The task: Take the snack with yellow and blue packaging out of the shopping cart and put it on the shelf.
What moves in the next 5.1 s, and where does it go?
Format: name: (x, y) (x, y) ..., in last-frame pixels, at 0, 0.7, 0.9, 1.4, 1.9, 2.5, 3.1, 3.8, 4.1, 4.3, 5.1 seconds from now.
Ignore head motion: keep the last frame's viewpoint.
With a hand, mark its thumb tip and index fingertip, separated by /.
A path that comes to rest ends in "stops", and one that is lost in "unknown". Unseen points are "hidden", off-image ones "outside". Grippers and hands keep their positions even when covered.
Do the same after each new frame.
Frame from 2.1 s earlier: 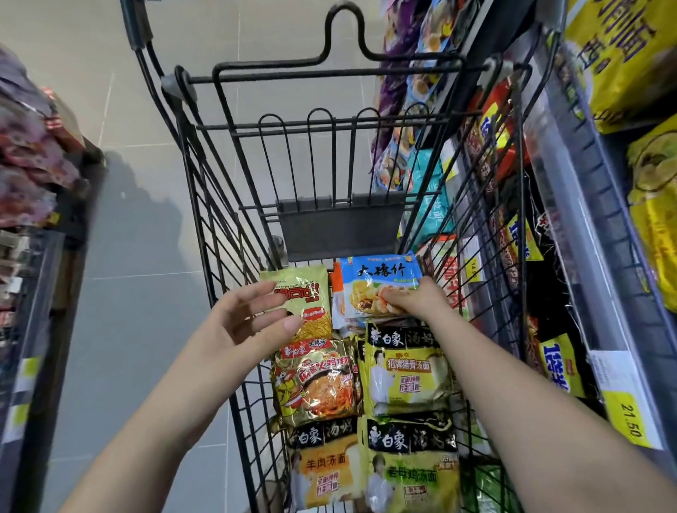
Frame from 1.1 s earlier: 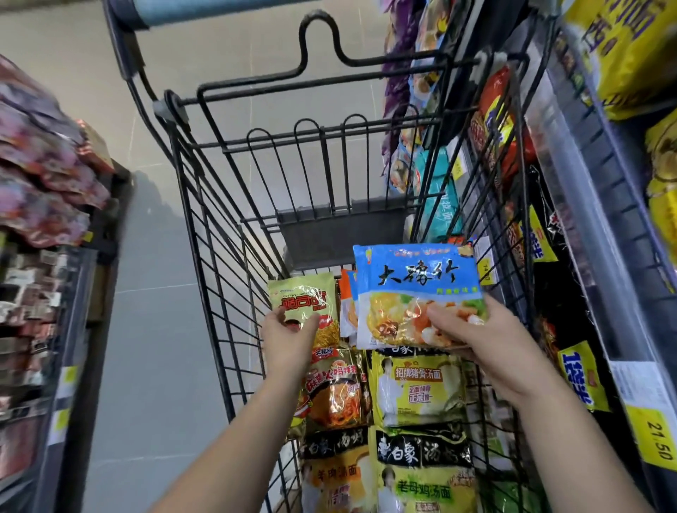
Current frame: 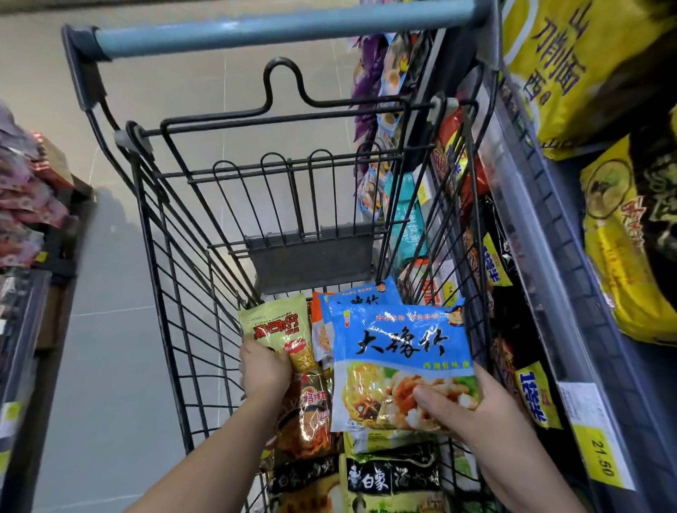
blue and yellow noodle packet: (402, 366) (410, 369) (411, 366) (421, 339) hidden hidden hidden hidden hidden hidden hidden
green and yellow crispy noodle packet: (279, 335) (287, 335) (288, 335) (267, 305) outside hidden hidden hidden hidden hidden hidden
left hand: (286, 351)/(254, 340) (289, 351)/(257, 346) (293, 351)/(276, 347) (269, 319)/(260, 313) outside unknown
right hand: (413, 394)/(424, 359) (427, 404)/(431, 363) (420, 396)/(433, 362) (431, 383)/(444, 338) unknown

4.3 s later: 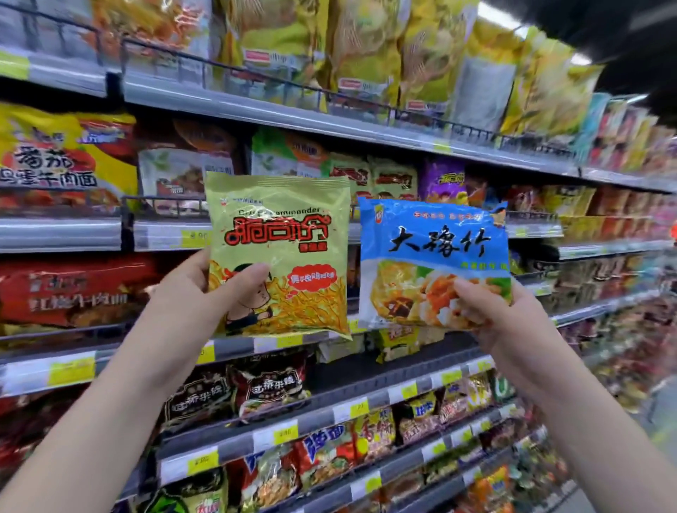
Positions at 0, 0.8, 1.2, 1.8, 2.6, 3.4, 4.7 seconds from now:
blue and yellow noodle packet: (435, 265) (448, 214) (480, 208) (492, 219) (497, 228) (492, 230) (532, 214)
green and yellow crispy noodle packet: (278, 255) (370, 217) (407, 205) (402, 179) (393, 181) stops
left hand: (262, 269)/(258, 267) (384, 222)/(352, 220) (405, 212)/(401, 213) (413, 174)/(390, 183) (400, 186)/(378, 182) (405, 193)/(367, 176) (537, 219)/(519, 208)
right hand: (458, 286)/(449, 269) (466, 228)/(456, 221) (498, 218)/(483, 212) (509, 229)/(493, 228) (517, 235)/(493, 230) (509, 239)/(492, 231) (551, 220)/(535, 215)

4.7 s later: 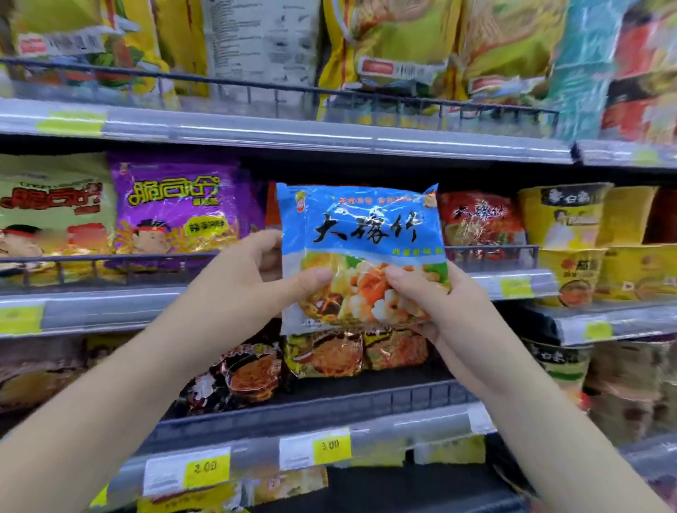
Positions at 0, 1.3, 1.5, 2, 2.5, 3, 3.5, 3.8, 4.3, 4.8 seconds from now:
blue and yellow noodle packet: (363, 257) (401, 215) (396, 221) (395, 225) (397, 224) (410, 222) (410, 222) hidden hidden hidden
left hand: (335, 273)/(321, 245) (386, 230)/(358, 198) (379, 235)/(355, 199) (386, 242)/(347, 222) (372, 221)/(346, 213) (363, 229)/(353, 220) (315, 287)/(284, 268) (26, 463)/outside unknown
right hand: (393, 275)/(384, 259) (434, 220)/(442, 210) (430, 223)/(435, 218) (426, 223)/(444, 218) (432, 220)/(444, 216) (416, 218)/(425, 224) (348, 265)/(341, 252) (114, 404)/(98, 364) unknown

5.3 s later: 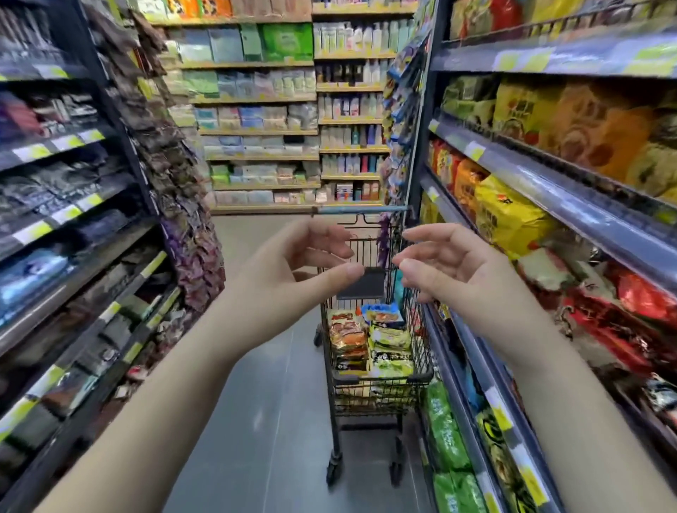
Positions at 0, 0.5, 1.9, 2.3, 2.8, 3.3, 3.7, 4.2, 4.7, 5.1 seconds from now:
blue and yellow noodle packet: (382, 314) (382, 314) (382, 314) (382, 314) (379, 313) (378, 315) (378, 314) (383, 301) (388, 281) (394, 272)
green and yellow crispy noodle packet: (341, 318) (341, 318) (341, 318) (341, 318) (341, 318) (341, 318) (341, 318) (341, 319) (338, 330) (336, 334)
left hand: (357, 269)/(349, 238) (333, 218)/(332, 211) (352, 262)/(348, 263) (350, 277)/(346, 277) (352, 277)/(348, 280) (354, 282)/(350, 283) (354, 285)/(350, 286) (345, 297)/(335, 298) (343, 313)/(329, 312) (342, 321)/(329, 319)
right hand: (407, 264)/(405, 235) (365, 215)/(365, 208) (376, 264)/(377, 261) (380, 297)/(389, 296) (373, 308)/(396, 312) (377, 312)/(395, 318) (377, 310)/(396, 315) (382, 301)/(385, 306) (389, 281)/(390, 285) (395, 276)/(394, 272)

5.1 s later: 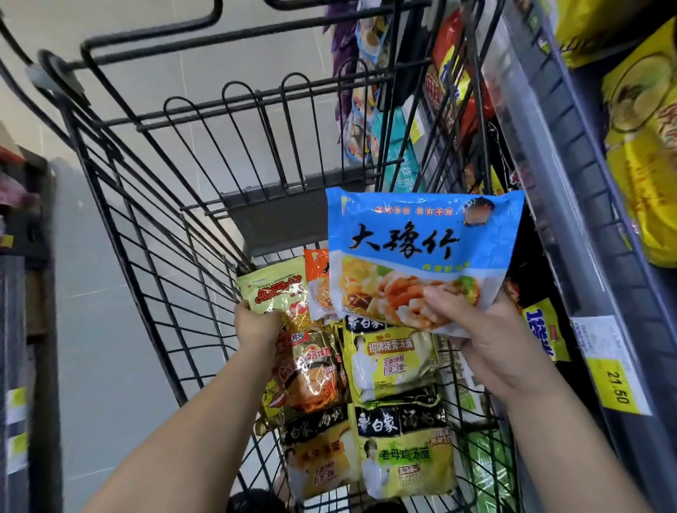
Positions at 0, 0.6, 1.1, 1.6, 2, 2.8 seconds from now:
blue and yellow noodle packet: (419, 259) (421, 260) (426, 240) hidden hidden hidden
green and yellow crispy noodle packet: (276, 293) (283, 287) (269, 282) (135, 172) hidden hidden
left hand: (278, 313)/(249, 304) (283, 295)/(272, 297) (260, 287)/(244, 278) (61, 195)/(61, 154) unknown

